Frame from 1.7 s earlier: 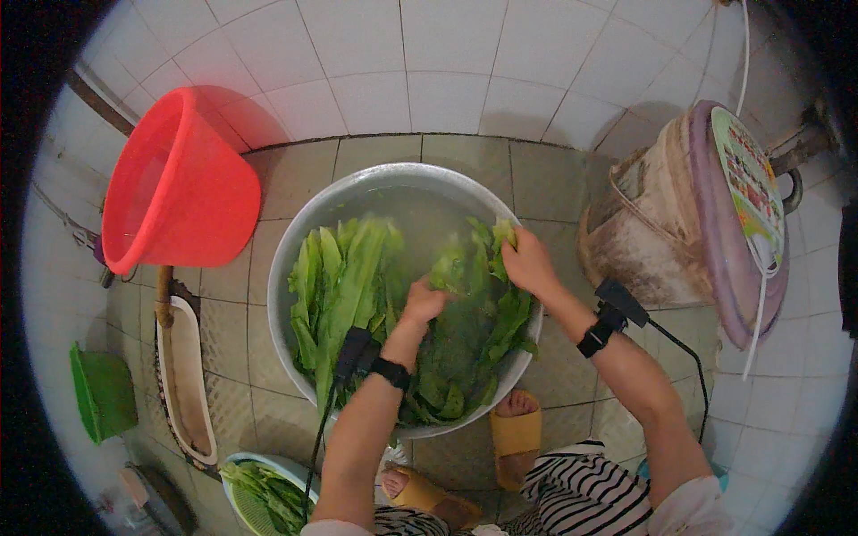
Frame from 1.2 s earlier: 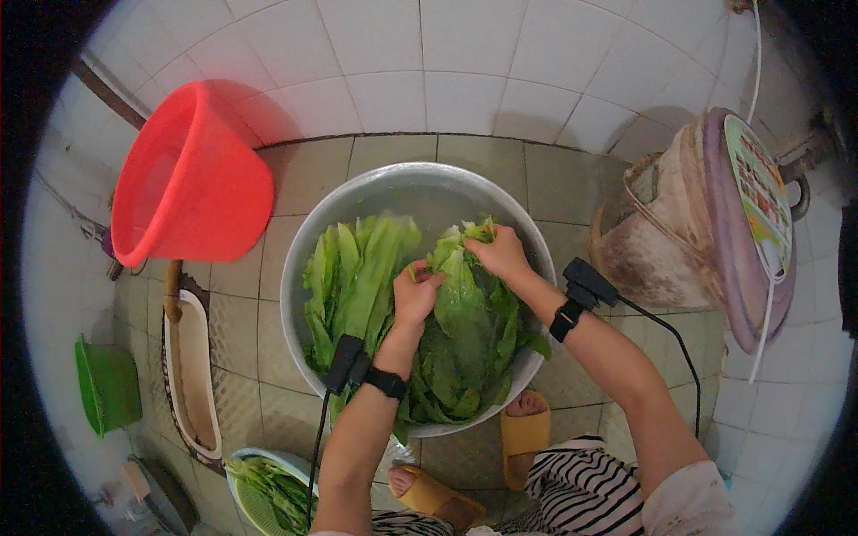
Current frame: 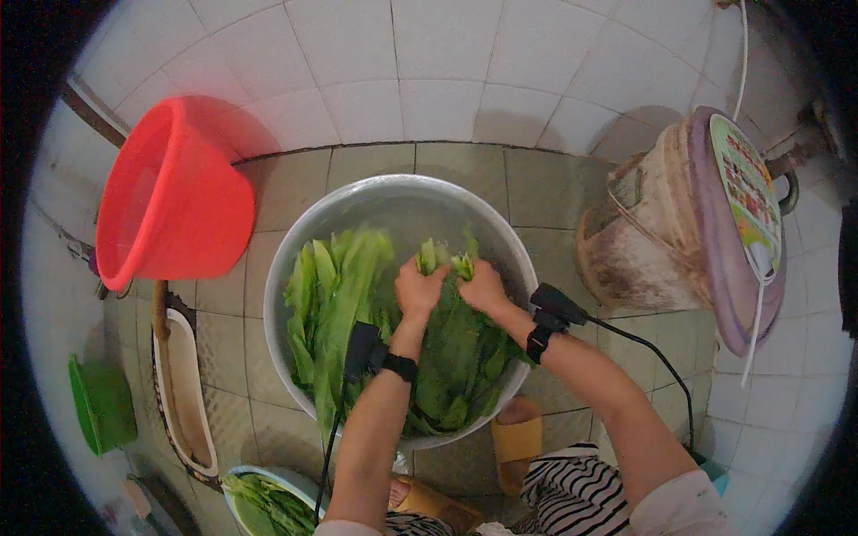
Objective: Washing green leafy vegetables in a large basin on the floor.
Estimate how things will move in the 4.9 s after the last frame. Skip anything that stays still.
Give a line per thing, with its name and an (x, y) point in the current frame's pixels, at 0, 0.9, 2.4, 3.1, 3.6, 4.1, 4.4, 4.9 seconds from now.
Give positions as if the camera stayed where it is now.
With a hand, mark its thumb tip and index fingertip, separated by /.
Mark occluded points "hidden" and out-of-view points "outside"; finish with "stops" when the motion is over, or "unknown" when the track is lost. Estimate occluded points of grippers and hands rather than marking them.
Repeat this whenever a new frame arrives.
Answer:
bunch of green lettuce leaves: (453, 322) (440, 328) (459, 324) (456, 324) (476, 331) (473, 344) (472, 328) (458, 330)
left hand: (447, 265)/(431, 260) (427, 290)/(420, 274) (457, 297)/(437, 271) (443, 285)/(441, 279) (472, 304)/(464, 286) (422, 318)/(394, 302) (412, 320)/(386, 297) (409, 324)/(394, 304)
right hand: (458, 279)/(466, 268) (460, 292)/(459, 280) (463, 260)/(465, 264) (446, 277)/(451, 272) (459, 289)/(463, 281) (466, 301)/(476, 284) (448, 284)/(463, 270) (451, 295)/(454, 286)

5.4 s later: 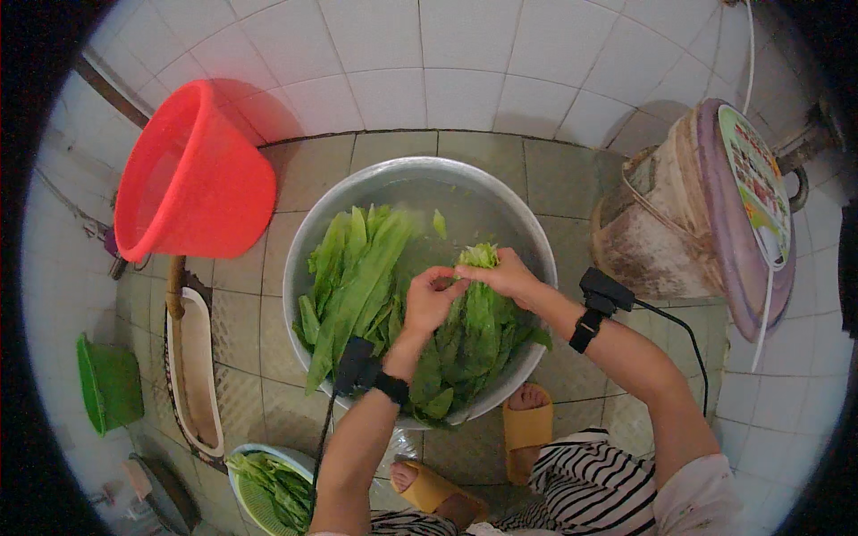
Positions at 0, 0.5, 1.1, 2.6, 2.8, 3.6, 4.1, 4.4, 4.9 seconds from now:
bunch of green lettuce leaves: (480, 316) (478, 312) (493, 312) (473, 315) (467, 311) (471, 315) (482, 318) (487, 323) (466, 300)
left hand: (463, 285)/(455, 277) (419, 276)/(380, 250) (405, 280)/(396, 270) (452, 294)/(449, 278) (437, 281)/(434, 270) (440, 291)/(442, 269) (462, 289)/(442, 274) (477, 303)/(468, 285) (477, 307)/(449, 266)
right hand: (462, 274)/(468, 264) (456, 270)/(467, 257) (482, 272)/(485, 264) (479, 282)/(475, 264) (480, 279)/(477, 265) (474, 280)/(469, 267) (470, 267)/(471, 258) (467, 279)/(472, 269) (449, 261)/(455, 250)

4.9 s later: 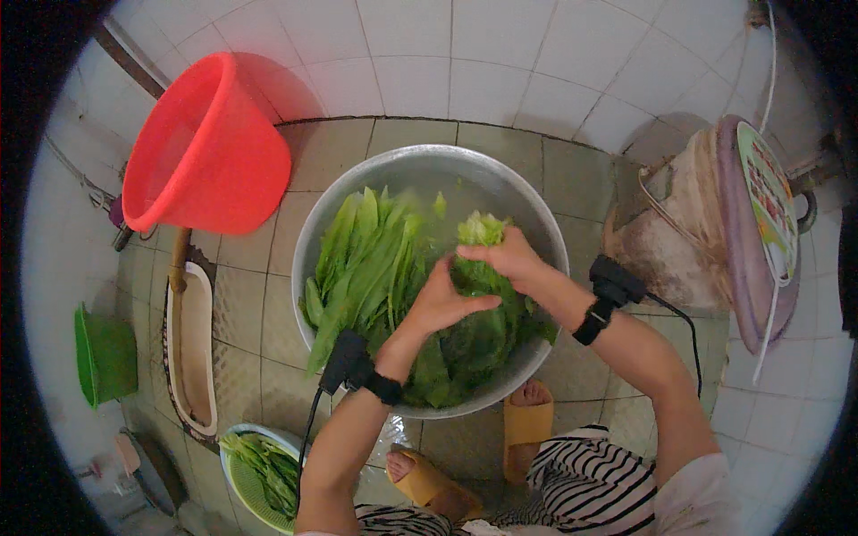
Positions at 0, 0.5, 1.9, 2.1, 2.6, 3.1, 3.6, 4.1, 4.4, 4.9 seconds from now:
bunch of green lettuce leaves: (480, 288) (405, 277) (265, 472) stops
bunch of green lettuce leaves: hidden hidden (422, 293) (422, 293) (417, 302) (454, 292) (471, 317) (452, 310) (458, 306) (469, 333)
left hand: (488, 297)/(461, 255) (437, 198)/(426, 169) (215, 421)/(200, 405) (323, 294)/(319, 270) (421, 289)/(388, 244) (405, 287)/(369, 262) (452, 286)/(430, 268) (412, 269)/(399, 270) (424, 234)/(413, 236) (440, 276)/(426, 274)
right hand: (462, 249)/(468, 239) (370, 187)/(395, 134) (525, 208)/(523, 201) (503, 244)/(516, 246) (411, 252)/(422, 253) (475, 255)/(466, 247) (458, 263)/(472, 268) (470, 255)/(470, 250) (481, 217)/(487, 206) (487, 271)/(490, 273)

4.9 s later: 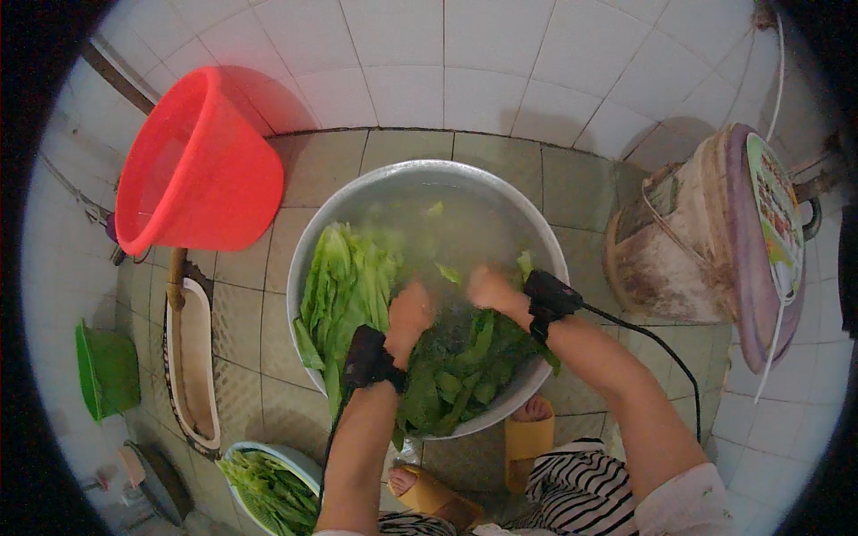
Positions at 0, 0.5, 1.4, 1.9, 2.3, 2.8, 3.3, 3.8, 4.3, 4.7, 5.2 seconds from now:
bunch of green lettuce leaves: (463, 351) (461, 347) (462, 345) (462, 348) (479, 332) (480, 322) (473, 354) (473, 326) (492, 331) (479, 338) (478, 325)
left hand: (430, 296)/(417, 294) (452, 298)/(445, 286) (407, 302)/(396, 276) (420, 290)/(394, 282) (418, 271)/(399, 260) (412, 252)/(405, 250) (412, 291)/(401, 293) (424, 273)/(414, 261) (424, 295)/(399, 283) (411, 309)/(395, 299) (436, 292)/(407, 270)
right hand: (478, 288)/(482, 290) (447, 266)/(463, 251) (472, 291)/(472, 257) (471, 291)/(475, 275) (479, 275)/(471, 244) (482, 251)/(483, 235) (466, 295)/(465, 287) (453, 253)/(461, 248) (474, 264)/(484, 248) (443, 276)/(455, 267) (453, 273)/(450, 263)

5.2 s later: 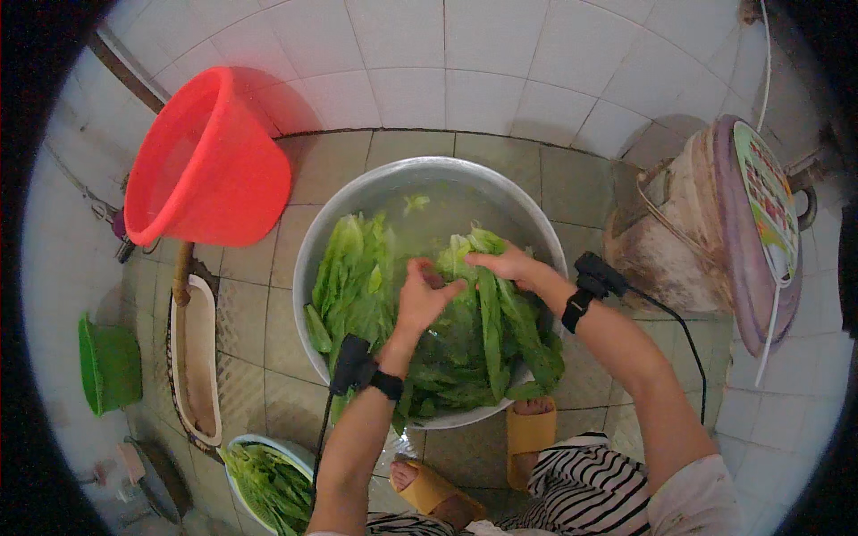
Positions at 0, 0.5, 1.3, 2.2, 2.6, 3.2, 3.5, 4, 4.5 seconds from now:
bunch of green lettuce leaves: (491, 315) (498, 316) (474, 326) (468, 325) (465, 323) (464, 332) (470, 332) stops
left hand: (451, 282)/(424, 260) (463, 288)/(453, 274) (457, 280)/(456, 258) (450, 275)/(442, 268) (454, 277)/(450, 269) (466, 292)/(461, 283) (472, 288)/(461, 264) (462, 294)/(452, 294) (458, 288)/(453, 282)
right hand: (468, 262)/(465, 254) (466, 264)/(469, 253) (429, 246)/(432, 250) (484, 268)/(494, 256) (474, 271)/(474, 260) (455, 253)/(458, 259) (469, 251)/(489, 242) (497, 270)/(502, 245) (484, 273)/(485, 255)

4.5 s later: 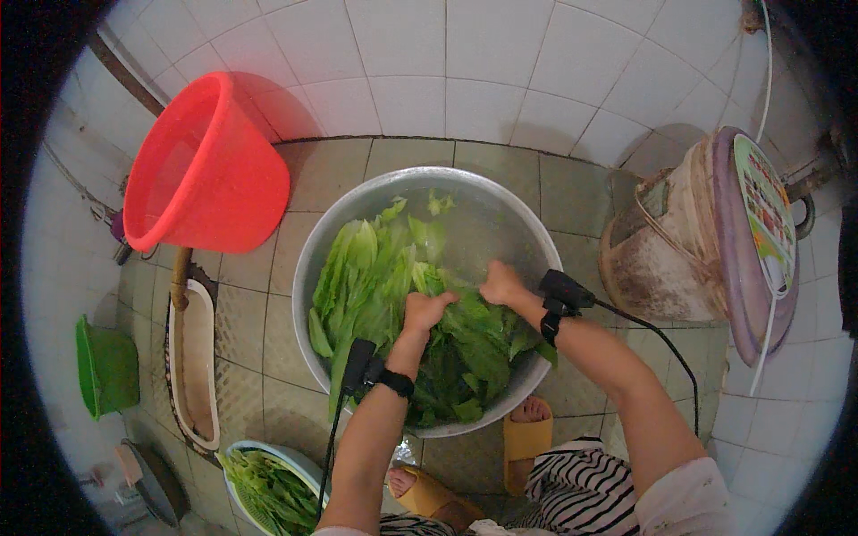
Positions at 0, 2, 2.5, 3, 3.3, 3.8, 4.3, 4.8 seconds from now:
bunch of green lettuce leaves: (469, 338) (259, 513) (263, 491) stops
pile of long green lettuce leaves: (362, 288) (362, 288) (383, 318) (429, 307) (424, 318) (405, 376) (405, 376) (443, 321)
left hand: (452, 298)/(447, 291) (272, 503)/(257, 472) (356, 313)/(318, 276) (452, 327)/(410, 289) (450, 335)/(438, 300) (317, 414)/(316, 391) (313, 398)/(309, 378) (418, 344)/(386, 311)
right hand: (478, 282)/(479, 264) (466, 244)/(465, 239) (399, 285)/(443, 244) (468, 281)/(473, 244) (478, 260)/(483, 211) (441, 226)/(422, 192) (424, 242)/(408, 207) (444, 314)/(429, 263)

